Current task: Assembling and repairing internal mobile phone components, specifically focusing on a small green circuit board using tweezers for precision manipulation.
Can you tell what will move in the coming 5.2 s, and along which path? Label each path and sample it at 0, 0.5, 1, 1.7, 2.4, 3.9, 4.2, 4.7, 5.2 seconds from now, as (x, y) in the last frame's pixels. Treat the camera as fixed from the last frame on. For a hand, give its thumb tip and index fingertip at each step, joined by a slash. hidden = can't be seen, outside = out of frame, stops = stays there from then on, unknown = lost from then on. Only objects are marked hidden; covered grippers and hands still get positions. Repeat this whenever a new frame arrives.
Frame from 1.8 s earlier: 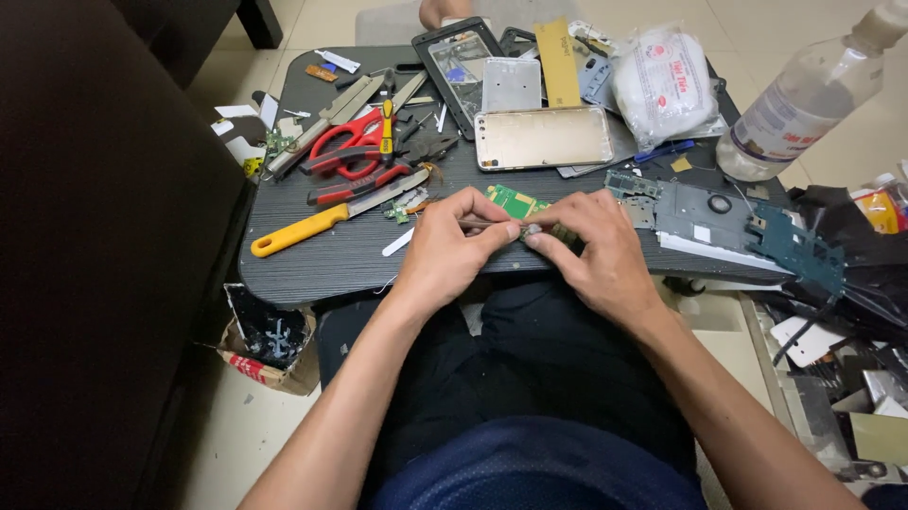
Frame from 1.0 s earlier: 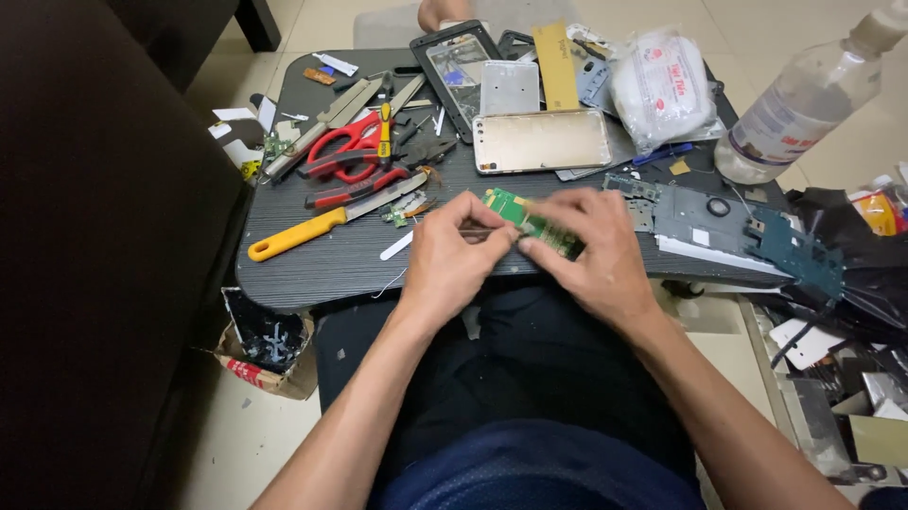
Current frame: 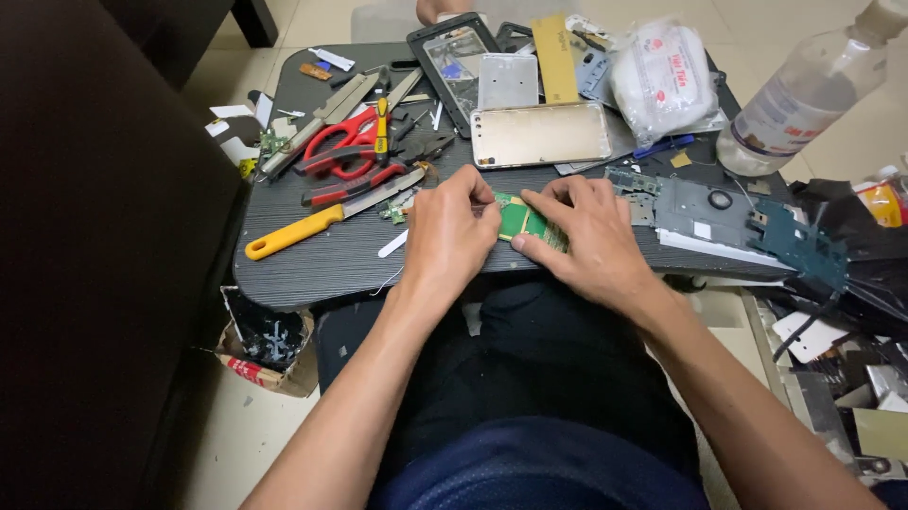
dark metal tweezers: (480, 208) (478, 213) (470, 222) (485, 223) (500, 225) (484, 241) stops
left hand: (488, 209)/(489, 207) (488, 222)/(494, 204) (489, 212)/(490, 213) (494, 223)/(497, 223) (493, 227)/(496, 226) (497, 242)/(493, 238) (503, 236)/(498, 240) (507, 233)/(494, 227) (502, 241)/(491, 244)
right hand: (518, 241)/(523, 199) (514, 225)/(514, 181) (524, 201)/(525, 192) (525, 200)/(538, 196) (522, 201)/(537, 195) (529, 193)/(549, 194) (534, 190)/(555, 189) (533, 192)/(552, 195) (533, 194)/(552, 198)

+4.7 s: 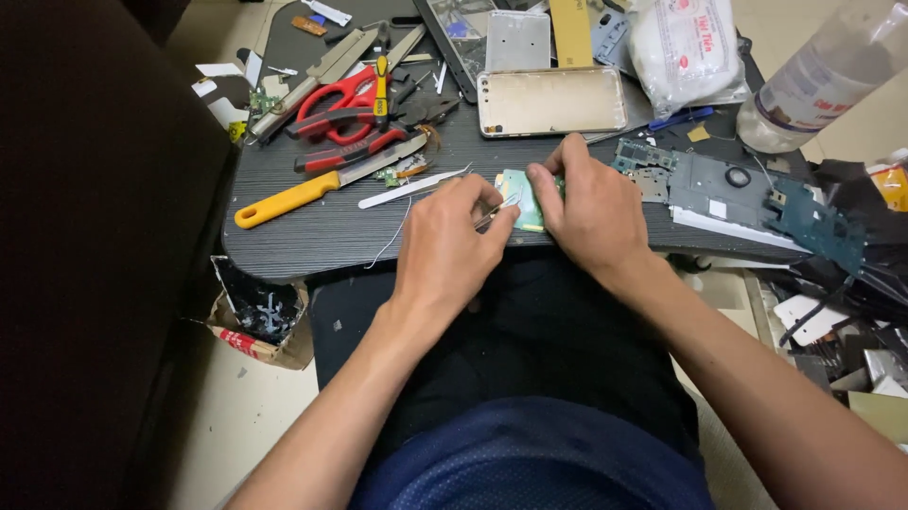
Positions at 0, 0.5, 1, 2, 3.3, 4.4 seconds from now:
dark metal tweezers: (487, 218) (488, 223) (483, 225) (472, 202) hidden hidden
silver curved-tip tweezers: (413, 187) (413, 187) (413, 187) (460, 149) (458, 200) (464, 208)
left hand: (508, 213)/(494, 207) (502, 222)/(490, 225) (502, 220)/(491, 225) (461, 154)/(457, 158) (477, 190)/(471, 213) (479, 205)/(469, 234)

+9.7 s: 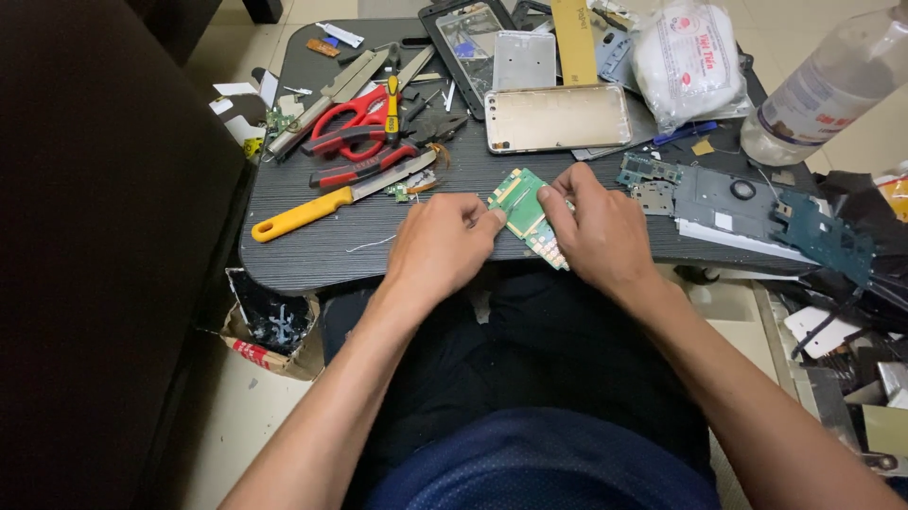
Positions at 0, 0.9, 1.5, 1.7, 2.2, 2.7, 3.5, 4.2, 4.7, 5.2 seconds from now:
silver curved-tip tweezers: (472, 220) (468, 213) (472, 215) (472, 215) (475, 215) (473, 209) (505, 190) (510, 194) (511, 196) (513, 203)
left hand: (488, 218)/(482, 245) (483, 212)/(481, 239) (490, 214)/(487, 242) (484, 211)/(482, 240) (490, 216)/(486, 245) (492, 217)/(475, 204) (499, 188)/(494, 185) (502, 190)/(501, 196) (506, 194)/(504, 196) (507, 203)/(505, 206)
right hand: (546, 192)/(560, 205) (545, 191)/(558, 203) (546, 192)/(560, 204) (547, 194)/(560, 205) (549, 193)/(562, 204) (554, 180)/(556, 178) (538, 182)/(550, 180) stops

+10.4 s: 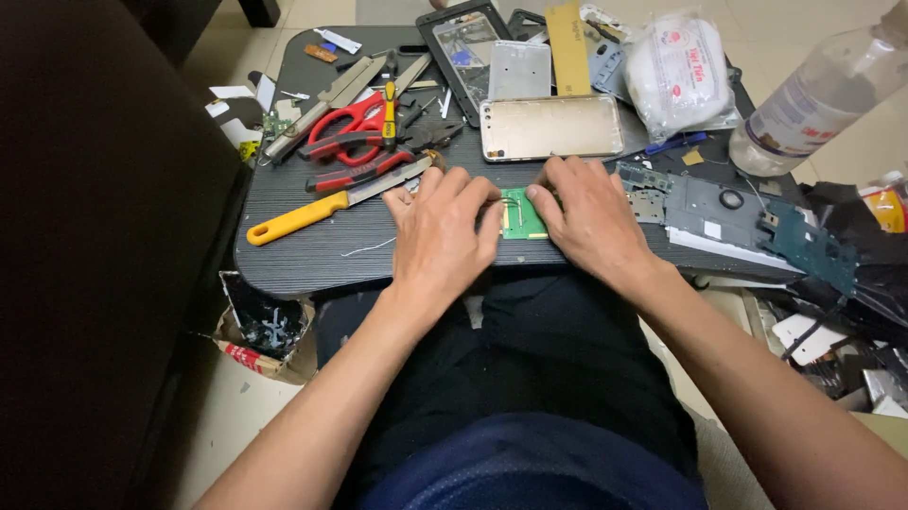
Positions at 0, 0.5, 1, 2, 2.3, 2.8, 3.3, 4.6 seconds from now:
left hand: (498, 205)/(493, 202) (497, 184)/(484, 184) (497, 192)/(481, 197) (502, 195)/(489, 202) stops

